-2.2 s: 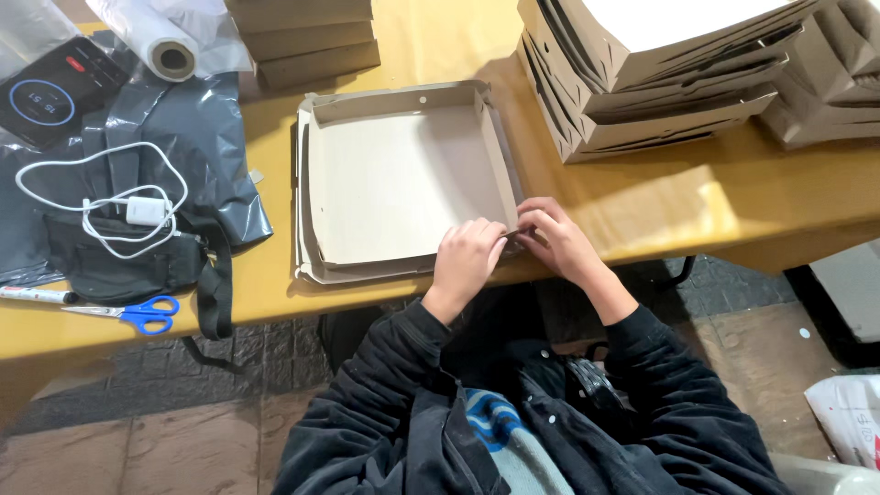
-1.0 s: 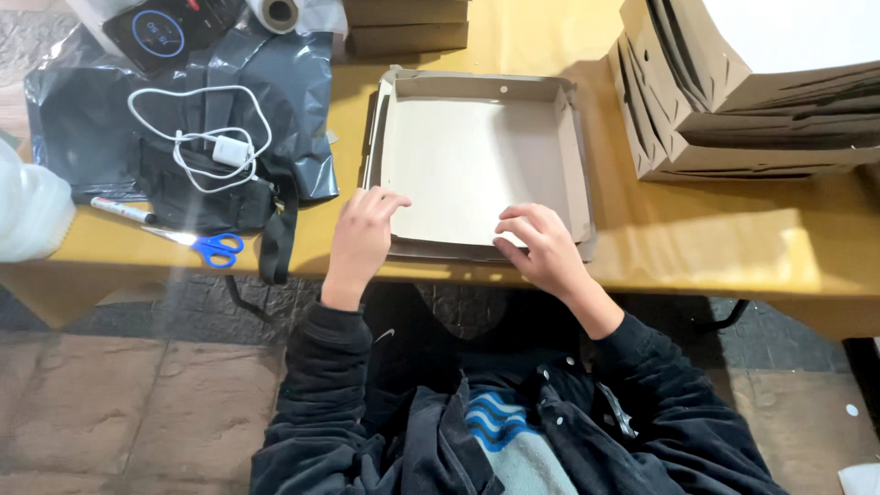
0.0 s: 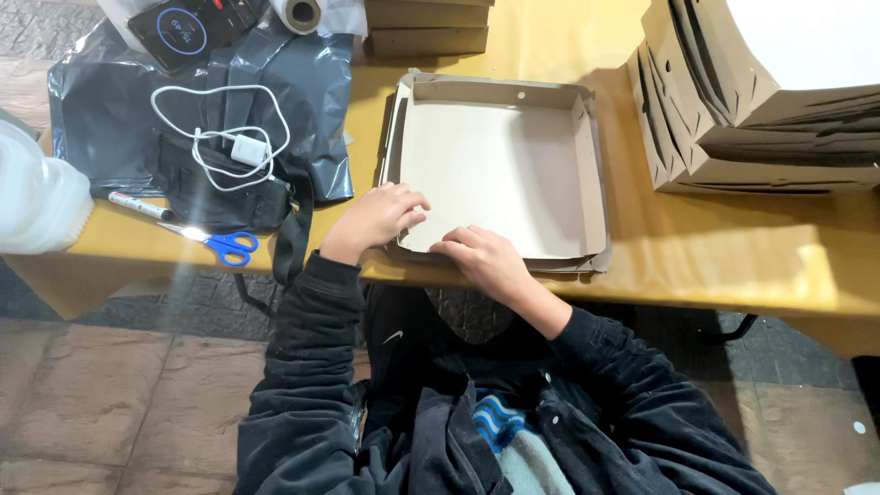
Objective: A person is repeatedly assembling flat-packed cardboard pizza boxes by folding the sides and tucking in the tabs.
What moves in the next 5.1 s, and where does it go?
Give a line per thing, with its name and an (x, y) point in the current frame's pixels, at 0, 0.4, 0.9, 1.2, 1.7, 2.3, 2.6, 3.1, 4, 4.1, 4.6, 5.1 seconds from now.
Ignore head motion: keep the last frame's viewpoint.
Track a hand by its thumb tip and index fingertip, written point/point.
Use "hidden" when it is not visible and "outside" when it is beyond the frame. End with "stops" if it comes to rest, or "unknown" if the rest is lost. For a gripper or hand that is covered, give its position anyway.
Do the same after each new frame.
left hand: (423, 215)/(425, 213) (393, 193)/(408, 186) (370, 195)/(381, 205) (379, 210)/(382, 229) (403, 211)/(418, 214) (420, 160)/(424, 150) (427, 101)/(429, 83) (432, 95)/(434, 81) (429, 79)/(430, 75) (429, 78)/(430, 76) (432, 89)/(429, 74) (426, 126)/(415, 94)
right hand: (450, 251)/(439, 249) (479, 278)/(461, 281) (576, 260)/(565, 259) (605, 230)/(595, 229) (599, 217)/(592, 206) (596, 214)/(596, 195) (596, 214)/(592, 196) (598, 215)/(594, 197) (603, 211)/(600, 194) (601, 211)/(599, 196) (600, 214)/(599, 197) (591, 226)/(594, 206)

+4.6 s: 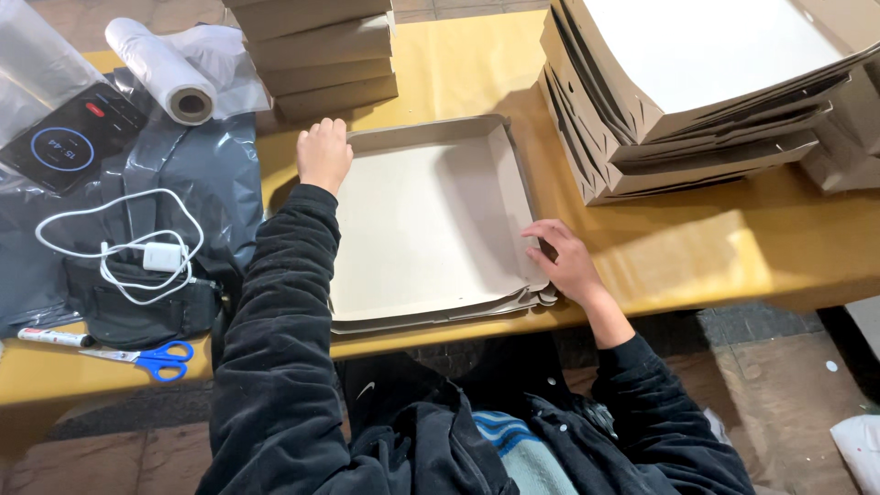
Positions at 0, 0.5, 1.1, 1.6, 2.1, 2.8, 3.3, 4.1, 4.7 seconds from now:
brown cardboard pizza box tray: (424, 223) (417, 225) (416, 233) (418, 237) stops
brown cardboard pizza box tray: (705, 44) (705, 44) (705, 44) (705, 44) (705, 44) (705, 44) (705, 44) (689, 67) (671, 61)
left hand: (346, 147)/(339, 134) (344, 191)/(326, 160) (383, 308)/(342, 267) (384, 303)/(341, 265) (435, 286)/(416, 251) (595, 259)/(596, 235) (552, 191)/(579, 194) (536, 223)/(542, 227) (500, 278)/(504, 273)
right hand: (528, 250)/(523, 234) (521, 265)/(521, 242) (512, 305)/(514, 255) (516, 306)/(523, 265) (483, 320)/(482, 279) (459, 330)/(440, 319) (441, 357)/(422, 341) (626, 128)/(662, 100) (640, 133)/(644, 124)

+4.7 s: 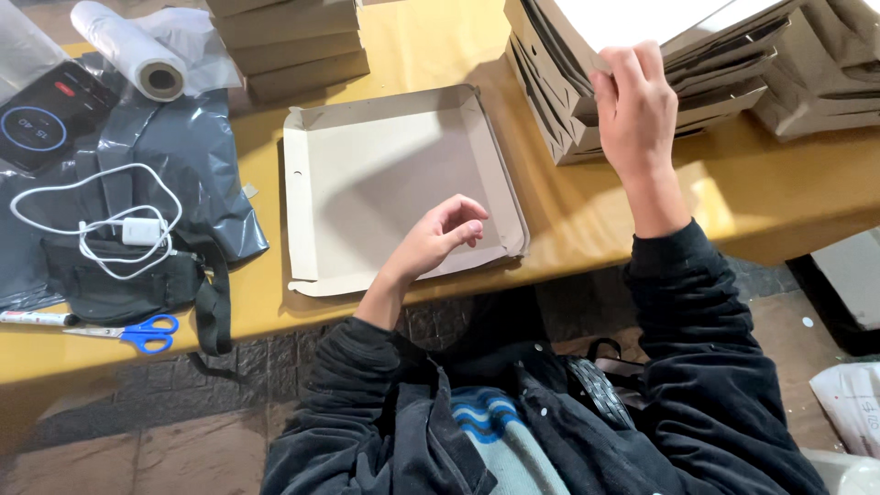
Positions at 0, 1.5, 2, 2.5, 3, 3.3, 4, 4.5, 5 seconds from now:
brown cardboard pizza box tray: (633, 16) (393, 189) (391, 188) (388, 189) (382, 192) (388, 196) (365, 214) (385, 201) (383, 188)
left hand: (479, 223)/(483, 220) (493, 253)/(492, 247) (489, 242)/(490, 230) (362, 240)/(367, 232) (306, 257)/(319, 261) (327, 249)/(337, 256) (276, 243)/(296, 235) (278, 254)/(296, 252) (288, 264)/(317, 268)
right hand: (602, 72)/(605, 62) (502, 249)/(497, 241) (503, 243)/(509, 231) (448, 246)/(449, 235) (343, 291)/(337, 275) (344, 282)/(337, 277) (370, 309)/(354, 318) (476, 274)/(466, 276) (511, 226)/(501, 229)

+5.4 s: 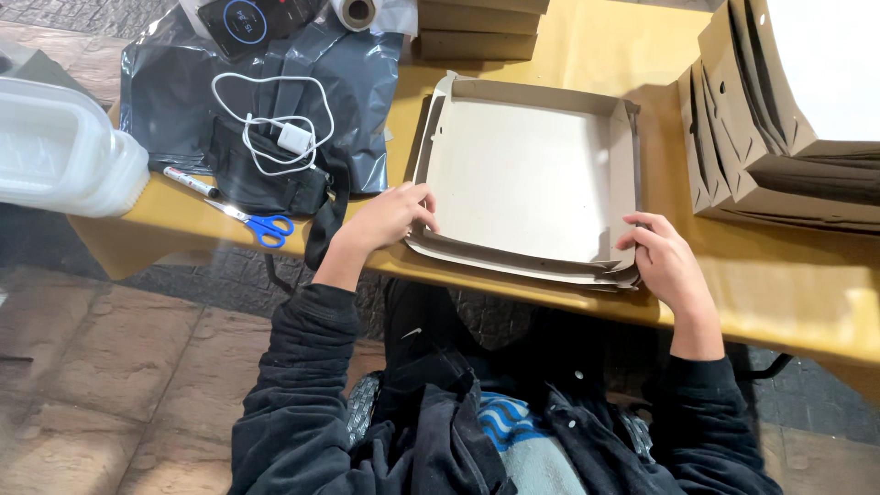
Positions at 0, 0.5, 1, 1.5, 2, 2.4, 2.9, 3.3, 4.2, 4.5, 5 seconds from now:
brown cardboard pizza box tray: (524, 176) (527, 177) (532, 184) (548, 189) (545, 190) (544, 180) (537, 174) (530, 176) (531, 181) stops
left hand: (411, 222)/(428, 237) (435, 214)/(449, 217) (446, 191)/(451, 195) (428, 190)/(445, 198) (450, 212)/(449, 210) (476, 241)/(474, 236) (499, 243)/(495, 237) (421, 215)/(433, 224) (440, 234)/(437, 213) (451, 251)/(442, 214) (455, 249)/(446, 210)
right hand: (641, 249)/(624, 250) (507, 255)/(498, 242) (520, 270)/(502, 264) (598, 282)/(588, 281) (605, 269)/(602, 259) (630, 253)/(640, 223) (616, 255)/(634, 223) (623, 253)/(627, 225) (622, 269)/(634, 238) (630, 261)/(627, 243) (601, 286)/(612, 253)

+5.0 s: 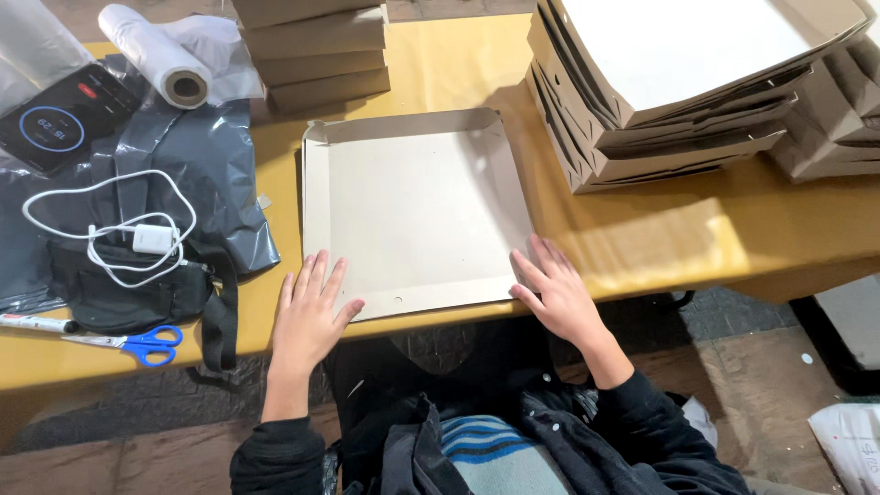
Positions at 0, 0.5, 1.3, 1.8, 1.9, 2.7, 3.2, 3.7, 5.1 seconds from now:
brown cardboard pizza box tray: (690, 44) (690, 44) (690, 44) (690, 44) (690, 44) (710, 58) (649, 63) (441, 125) (417, 211)
left hand: (364, 301)/(345, 263) (370, 301)/(348, 260) (383, 318)/(351, 262) (413, 310)/(400, 267) (433, 300)/(425, 261) (499, 302)/(497, 286) (496, 301)/(493, 286) (370, 275)/(372, 265) (339, 296)/(340, 277)
right hand: (512, 289)/(513, 255) (512, 293)/(513, 257) (510, 297)/(504, 261) (532, 271)/(530, 236) (556, 239)/(562, 207) (624, 115)/(638, 126) (615, 155)/(622, 159) (558, 227)/(561, 228) (526, 271)/(521, 237)

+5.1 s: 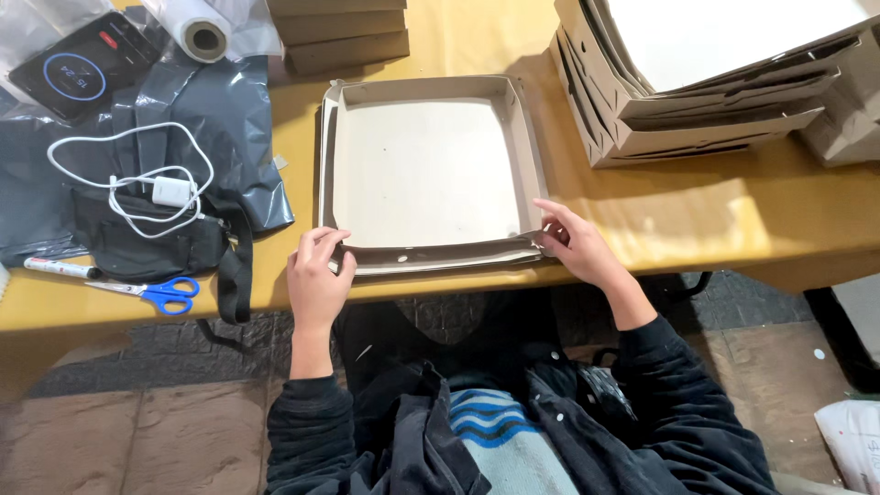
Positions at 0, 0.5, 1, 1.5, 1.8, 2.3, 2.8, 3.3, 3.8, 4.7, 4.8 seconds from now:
left hand: (348, 255)/(350, 236) (449, 245)/(455, 230) (517, 235)/(526, 217) (512, 234)/(514, 214) (446, 223)/(447, 210) (326, 235)/(341, 228) (344, 229)/(348, 233) (352, 229)/(358, 223) (347, 215)/(349, 211) (320, 251)/(303, 236) (328, 253)/(307, 242)
right hand: (536, 240)/(533, 205) (543, 224)/(543, 200) (532, 229)/(538, 205) (547, 223)/(545, 204) (506, 221)/(504, 208) (387, 264)/(380, 248) (380, 259)/(368, 252) (381, 255)/(364, 250) (398, 268)/(380, 269) (531, 233)/(523, 232) (534, 224)/(528, 215)

